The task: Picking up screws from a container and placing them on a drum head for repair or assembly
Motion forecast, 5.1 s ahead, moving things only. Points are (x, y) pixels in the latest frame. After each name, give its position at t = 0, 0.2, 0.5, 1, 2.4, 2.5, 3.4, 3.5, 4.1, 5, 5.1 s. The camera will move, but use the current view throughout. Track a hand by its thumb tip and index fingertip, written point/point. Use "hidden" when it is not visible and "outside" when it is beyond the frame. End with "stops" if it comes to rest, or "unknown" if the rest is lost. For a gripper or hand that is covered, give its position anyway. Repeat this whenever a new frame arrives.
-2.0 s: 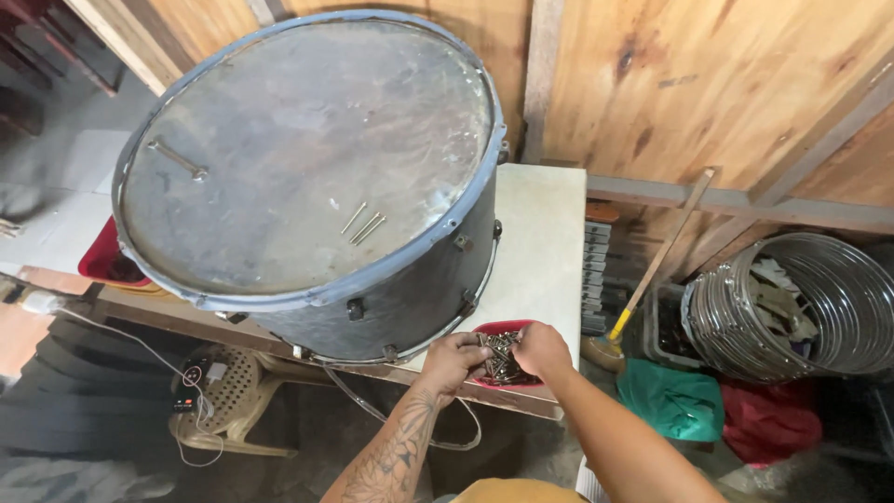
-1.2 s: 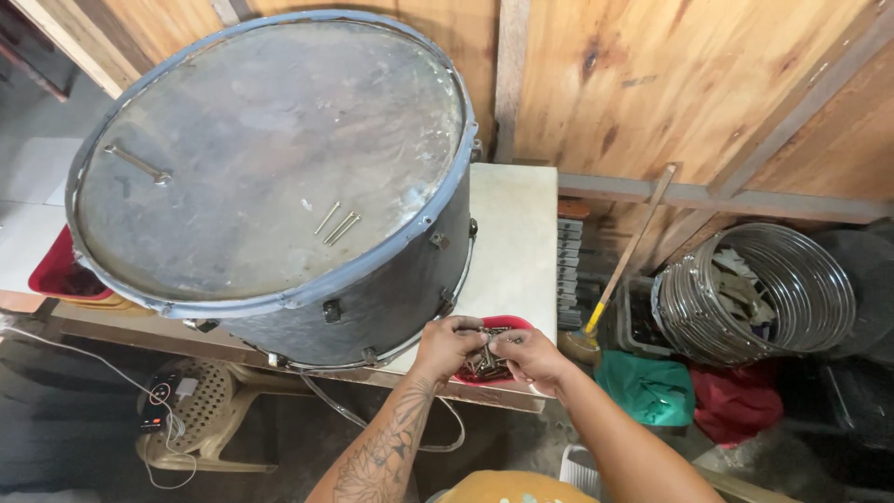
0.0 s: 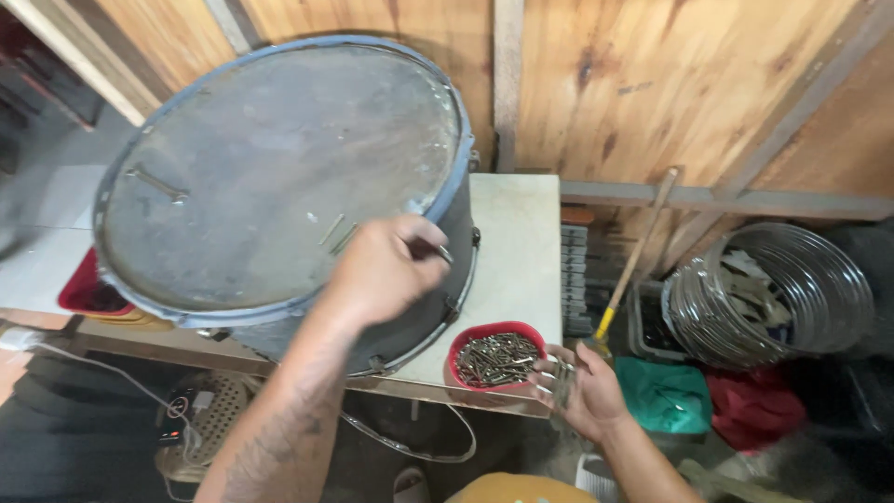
bunch of long metal screws: (557, 381) (552, 377) (561, 388) (608, 392) hidden hidden hidden hidden hidden (508, 383) (505, 378)
long metal screw: hidden hidden hidden hidden (492, 331) (491, 331) (491, 344) (491, 344) (394, 290) (374, 269) (458, 321)
left hand: (439, 269)/(448, 253) (525, 345)/(532, 336) (571, 361)/(566, 354) (499, 365)/(501, 364) (496, 344)/(499, 345) (499, 341)/(501, 346) (502, 357)/(493, 366) (500, 356)/(494, 366) (388, 301)/(389, 291) (364, 273)/(363, 278) (461, 332)/(454, 331)
right hand: (577, 343)/(544, 350) (575, 338)/(543, 344) (575, 345)/(546, 349) (609, 356)/(594, 374) (507, 347)/(511, 368) (504, 349)/(508, 372) (500, 332)/(504, 346) (498, 333)/(494, 342) (482, 338)/(470, 341) (494, 344)/(478, 355) (503, 332)/(485, 349)

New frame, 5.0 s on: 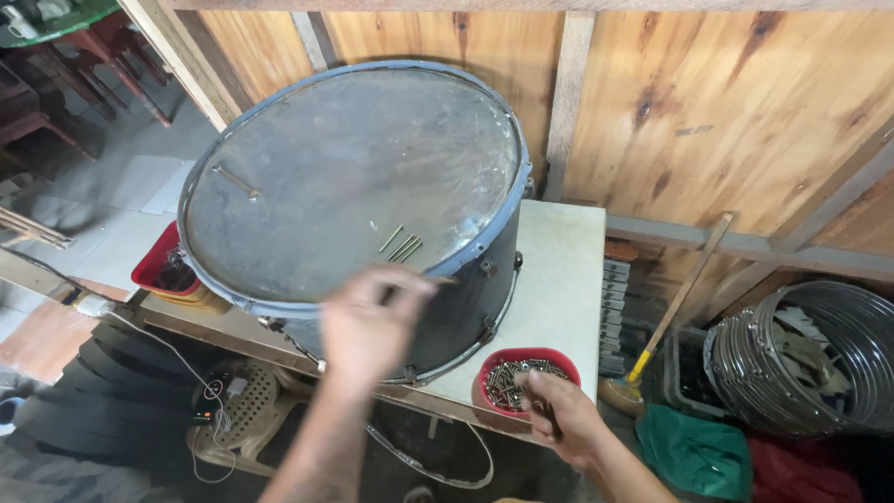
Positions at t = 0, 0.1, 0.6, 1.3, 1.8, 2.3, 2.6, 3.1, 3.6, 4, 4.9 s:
bunch of long metal screws: (545, 412) (542, 406) (569, 410) (580, 419) (611, 437) (636, 459) (639, 457) (596, 421) (581, 413) (613, 424) (633, 460)
long metal screw: (436, 281) (506, 342) (380, 251) hidden hidden hidden hidden hidden hidden hidden hidden
left hand: (425, 284)/(424, 288) (508, 353)/(501, 351) (389, 268)/(378, 257) (553, 397)/(543, 393) (515, 372)/(518, 368) (532, 382)/(521, 379) (527, 388)/(522, 385) (551, 393)/(545, 404) (572, 391)/(568, 403) (495, 392)/(500, 383) (537, 391)/(558, 369)
right hand: (534, 370)/(517, 379) (544, 360)/(524, 374) (570, 363)/(552, 376) (604, 378)/(577, 385) (612, 393)/(603, 413) (636, 412)/(628, 428) (636, 413)/(628, 428) (618, 384)/(593, 385) (603, 373)/(574, 378) (619, 376)/(607, 392) (631, 406)/(624, 422)

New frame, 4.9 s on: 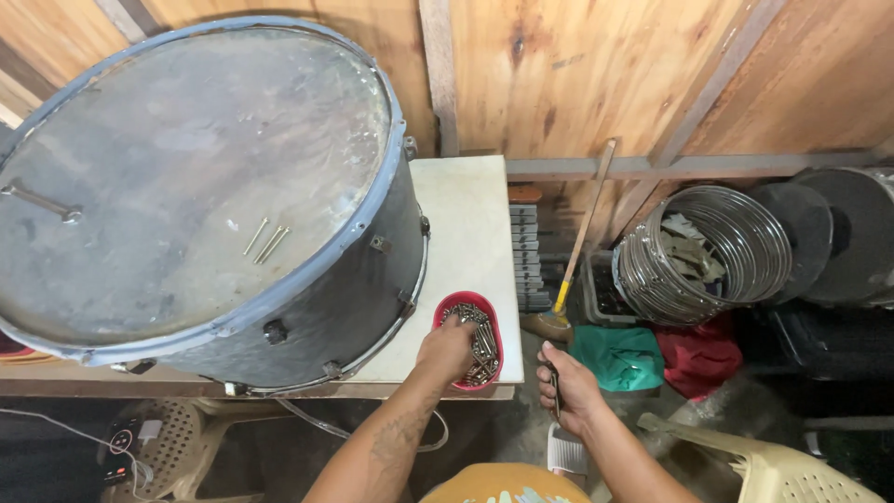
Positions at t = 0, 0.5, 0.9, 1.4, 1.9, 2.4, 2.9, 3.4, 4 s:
bunch of long metal screws: (555, 390) (561, 395) (552, 393) (522, 346) hidden hidden hidden (500, 350) (539, 354)
left hand: (460, 351)/(477, 324) (461, 348)/(480, 332) (464, 346)/(482, 336) (454, 343)/(453, 341) (455, 338)/(453, 340) (468, 339)/(466, 340) (472, 340)/(468, 337) (472, 330)/(464, 321) (457, 333)/(463, 329)
right hand: (545, 342)/(542, 358) (550, 351)/(549, 364) (536, 351)/(537, 362) (501, 344)/(501, 339) (484, 335)/(482, 340) (477, 339)/(478, 339) (474, 340)/(473, 340) (517, 302)/(480, 323) (541, 308)/(528, 331)

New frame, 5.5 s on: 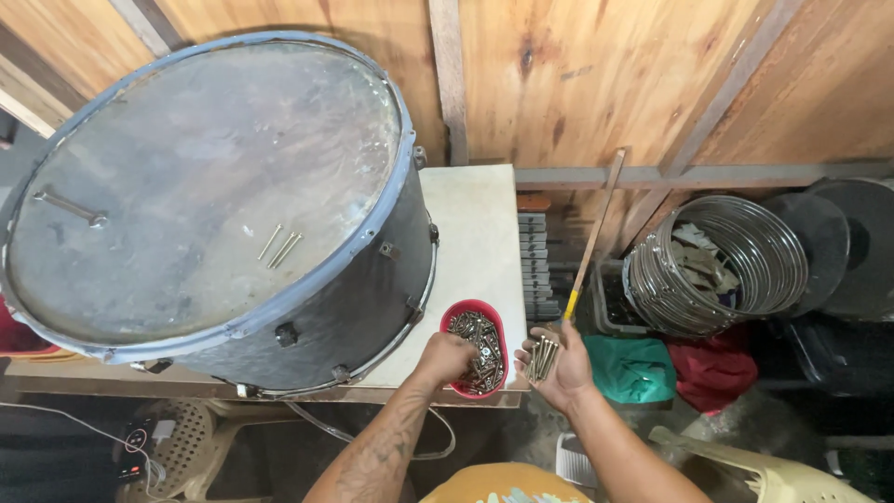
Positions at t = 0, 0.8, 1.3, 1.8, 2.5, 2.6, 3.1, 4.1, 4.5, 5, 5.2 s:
bunch of long metal screws: (542, 359) (540, 363) (551, 373) (530, 361) (540, 364) (545, 365) (557, 371) (552, 370) (529, 364) (527, 356) (529, 354)
left hand: (473, 358)/(469, 361) (465, 340)/(471, 338) (476, 345)/(482, 344) (474, 340)/(480, 340) (458, 354)/(465, 349) (470, 369)/(477, 363) (486, 351)/(484, 351) (474, 363)/(476, 364) (482, 344)/(484, 336) (497, 358)/(497, 347) (448, 342)/(444, 340)
right hand: (565, 318)/(533, 332) (535, 326)/(524, 335) (529, 359)/(536, 344) (529, 323)/(517, 334) (549, 325)/(528, 335) (553, 326)/(533, 336) (564, 331)/(544, 341) (559, 328)/(540, 341) (548, 322)/(519, 337) stops

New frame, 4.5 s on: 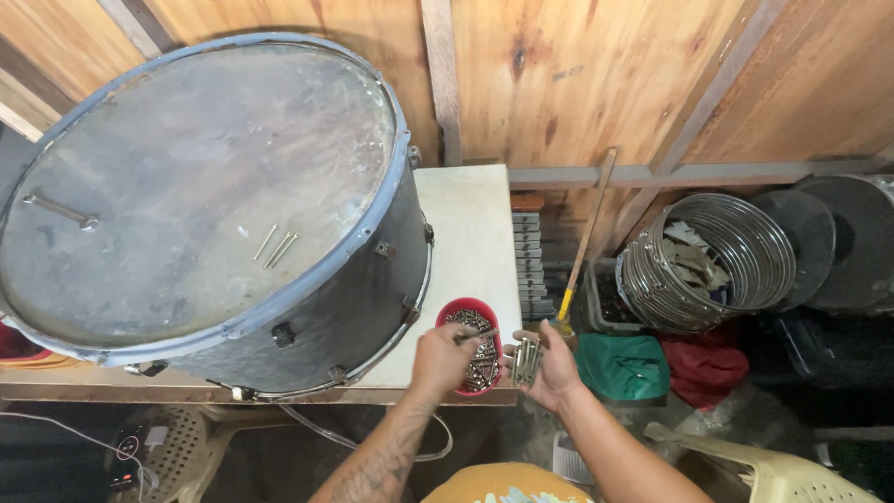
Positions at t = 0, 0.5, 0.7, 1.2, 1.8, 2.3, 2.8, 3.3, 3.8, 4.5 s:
bunch of long metal screws: (525, 362) (523, 354) (525, 352) (523, 351) (532, 352) (546, 359) (538, 345) (533, 350) (540, 354) (542, 363)
left hand: (479, 343)/(481, 335) (494, 356)/(494, 345) (445, 341)/(441, 339) (443, 348)/(437, 345) (439, 347)/(446, 348) (464, 359)/(461, 361) (546, 363)/(543, 363) (430, 305)/(485, 330) (501, 342)/(498, 334) (474, 364)/(475, 367)
right hand: (543, 320)/(515, 335) (547, 314)/(514, 328) (544, 320)/(515, 322) (536, 325)/(513, 317) (546, 319)/(521, 318) (562, 321)/(537, 326) (576, 318)/(528, 324) (575, 312)/(527, 318) (575, 313)/(531, 321) (531, 336)/(533, 328)

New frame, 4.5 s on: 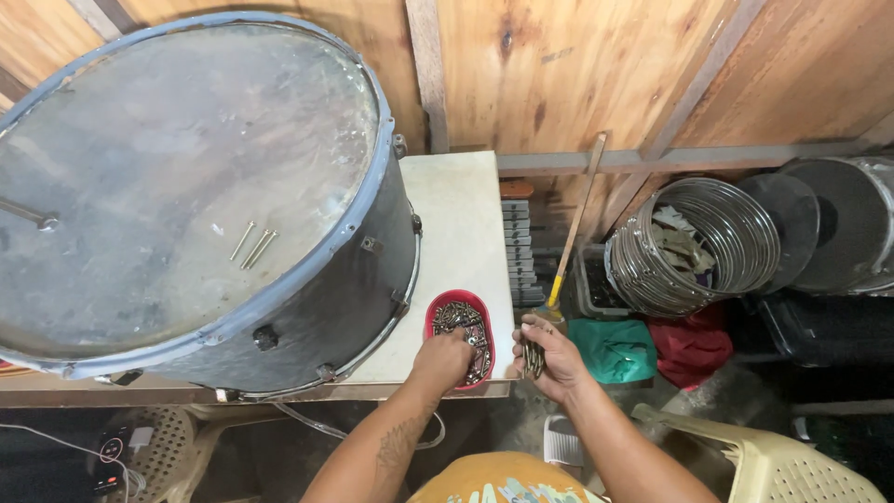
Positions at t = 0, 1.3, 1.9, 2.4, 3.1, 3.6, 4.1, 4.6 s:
bunch of long metal screws: (532, 354) (520, 353) (517, 354) (515, 354) (542, 359) (535, 357) (514, 358) (524, 357)
left hand: (464, 355)/(465, 358) (498, 350)/(495, 343) (501, 355)/(498, 345) (501, 355)/(499, 349) (480, 360)/(474, 358) (482, 338)/(486, 332) (500, 349)/(502, 333) (440, 345)/(425, 344)
right hand: (522, 327)/(523, 319) (526, 322)/(507, 319) (529, 324)/(504, 319) (527, 326)/(501, 321) (547, 329)/(531, 324) (543, 327)/(524, 323) (523, 327)/(499, 324) (518, 327)/(517, 324)

